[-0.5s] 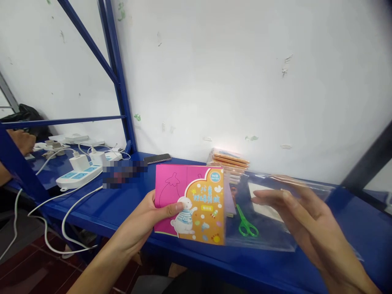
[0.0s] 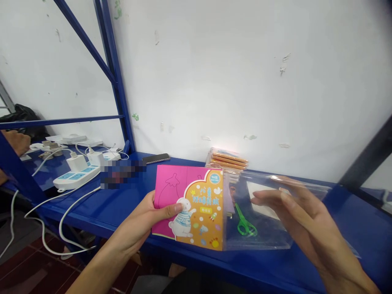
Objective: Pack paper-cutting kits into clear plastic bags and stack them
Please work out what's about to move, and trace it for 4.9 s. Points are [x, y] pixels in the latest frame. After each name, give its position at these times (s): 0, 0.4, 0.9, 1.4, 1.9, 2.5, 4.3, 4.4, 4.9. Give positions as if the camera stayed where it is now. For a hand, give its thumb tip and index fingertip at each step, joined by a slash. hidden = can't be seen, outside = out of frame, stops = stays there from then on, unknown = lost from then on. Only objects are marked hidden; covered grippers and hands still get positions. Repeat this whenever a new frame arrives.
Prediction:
pink paper kit with orange rabbit cover: [189, 206] [189, 209] [189, 211] [188, 200] [186, 190] [226, 176] [199, 209] stops
clear plastic bag: [265, 212] [266, 213] [263, 216] [258, 208] [265, 194] [218, 230] [200, 205] stops
left hand: [185, 205]/[186, 186] [187, 208]/[187, 188] [186, 211]/[188, 191] [189, 200]/[186, 186] [176, 195]/[170, 192] [183, 199]/[178, 171] [196, 199]/[189, 189] [194, 196]/[189, 189] [180, 182]/[181, 182]
right hand: [279, 192]/[269, 180] [281, 197]/[274, 183] [270, 195]/[263, 177] [256, 188]/[247, 181] [262, 194]/[281, 161] [222, 200]/[216, 195] unknown

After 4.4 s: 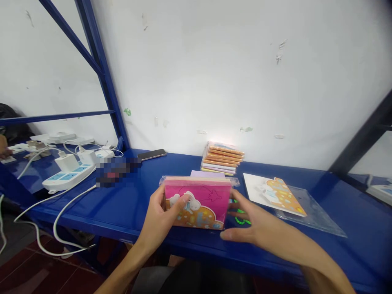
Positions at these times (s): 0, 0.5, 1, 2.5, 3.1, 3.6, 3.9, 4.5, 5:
pink paper kit with orange rabbit cover: [197, 203] [197, 202] [195, 204] [191, 206] [190, 206] [189, 207] [188, 206] [195, 206] [195, 209]
clear plastic bag: [198, 200] [198, 199] [196, 201] [191, 203] [191, 204] [190, 205] [189, 204] [195, 206] [195, 209]
green scissors: [241, 217] [239, 210] [233, 202] [205, 191] [188, 192] [177, 205] [172, 215] [186, 214] [185, 218]
left hand: [191, 190]/[186, 184] [176, 177]/[177, 176] [177, 180]/[182, 176] [183, 190]/[185, 178] [184, 192]/[188, 180] [182, 190]/[188, 180] [184, 192]/[188, 179] [182, 187]/[176, 182] [182, 195]/[164, 200]
right hand: [223, 228]/[218, 192] [239, 217]/[247, 218] [244, 192]/[253, 197] [234, 191]/[236, 179] [217, 192]/[213, 184] [213, 200]/[198, 193] [218, 200]/[206, 187] [233, 195]/[227, 197] [228, 203]/[230, 203]

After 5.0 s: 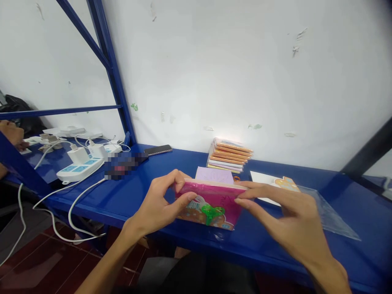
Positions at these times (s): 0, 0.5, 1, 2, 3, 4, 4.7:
pink paper kit with orange rabbit cover: [208, 205] [208, 205] [205, 197] [236, 134] [232, 136] stops
clear plastic bag: [208, 205] [208, 205] [205, 196] [236, 134] [232, 136] stops
green scissors: [211, 213] [211, 214] [210, 205] [243, 136] hidden hidden hidden
purple-topped paper stack: [214, 176] [214, 176] [214, 176] [214, 176] [217, 180] [211, 191] [217, 178]
left hand: [193, 191]/[175, 195] [194, 189]/[195, 177] [186, 172]/[190, 171] [191, 183]/[192, 184] [205, 202]/[202, 180] [197, 194]/[194, 186] [201, 184]/[197, 170]
right hand: [240, 200]/[241, 200] [236, 190]/[243, 190] [221, 212]/[217, 199] [250, 136]/[247, 141] [231, 193]/[239, 202] [227, 200]/[236, 218] [227, 177]/[230, 166]

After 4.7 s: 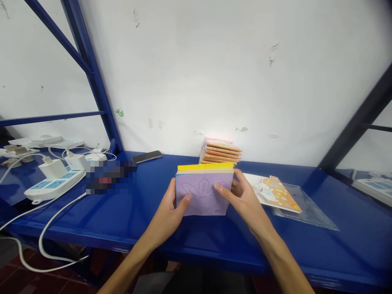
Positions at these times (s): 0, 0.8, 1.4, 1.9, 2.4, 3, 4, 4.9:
purple-topped paper stack: [203, 192] [204, 194] [205, 196] [205, 195] [205, 197] [206, 198] [198, 192] [206, 199]
orange and white rabbit cover card: [273, 193] [273, 193] [263, 188] [268, 205] [265, 206] [262, 207] [223, 199] [218, 201]
left hand: [192, 192]/[188, 177] [198, 194]/[196, 189] [200, 197]/[197, 188] [195, 193]/[193, 184] [197, 195]/[193, 186] [197, 195]/[193, 186] [192, 190]/[182, 181] [205, 203]/[201, 195]
right hand: [218, 183]/[219, 171] [237, 173]/[235, 164] [262, 190]/[266, 178] [286, 173]/[286, 159] unknown

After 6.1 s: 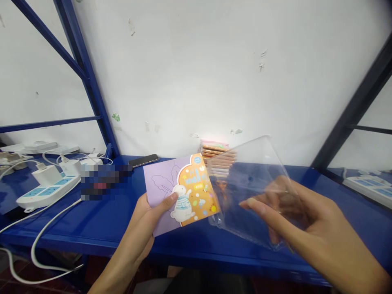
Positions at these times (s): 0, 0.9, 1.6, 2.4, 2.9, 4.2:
purple-topped paper stack: [181, 194] [181, 193] [181, 194] [177, 189] [173, 188] [157, 181]
orange and white rabbit cover card: [194, 194] [194, 193] [193, 193] [192, 187] [189, 185] [171, 176]
clear plastic bag: [252, 189] [248, 180] [248, 179] [240, 175] [240, 175] [234, 194]
left hand: [181, 191]/[175, 179] [177, 191]/[174, 180] [180, 193]/[175, 181] [178, 191]/[170, 178] [176, 189]/[167, 178] [160, 182]/[154, 173]
right hand: [250, 204]/[270, 220] [262, 174]/[245, 165] [266, 176]/[247, 159] [267, 168]/[247, 156] [264, 170]/[243, 160] [257, 182]/[233, 172]

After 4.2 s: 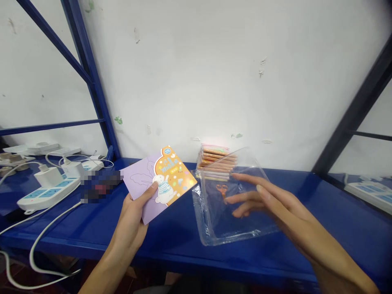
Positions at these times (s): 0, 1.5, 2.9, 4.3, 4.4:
purple-topped paper stack: [158, 185] [165, 186] [180, 197] [179, 204] [179, 205]
orange and white rabbit cover card: [171, 179] [179, 183] [191, 196] [191, 206] [191, 208]
clear plastic bag: [234, 198] [232, 203] [240, 183] [244, 191] [244, 193]
left hand: [161, 185]/[155, 176] [168, 187]/[159, 176] [176, 198]/[172, 183] [176, 202]/[177, 191] [175, 203]/[177, 191]
right hand: [257, 186]/[233, 176] [246, 193]/[228, 180] [264, 175]/[246, 162] [266, 178]/[242, 165] [268, 179]/[244, 165]

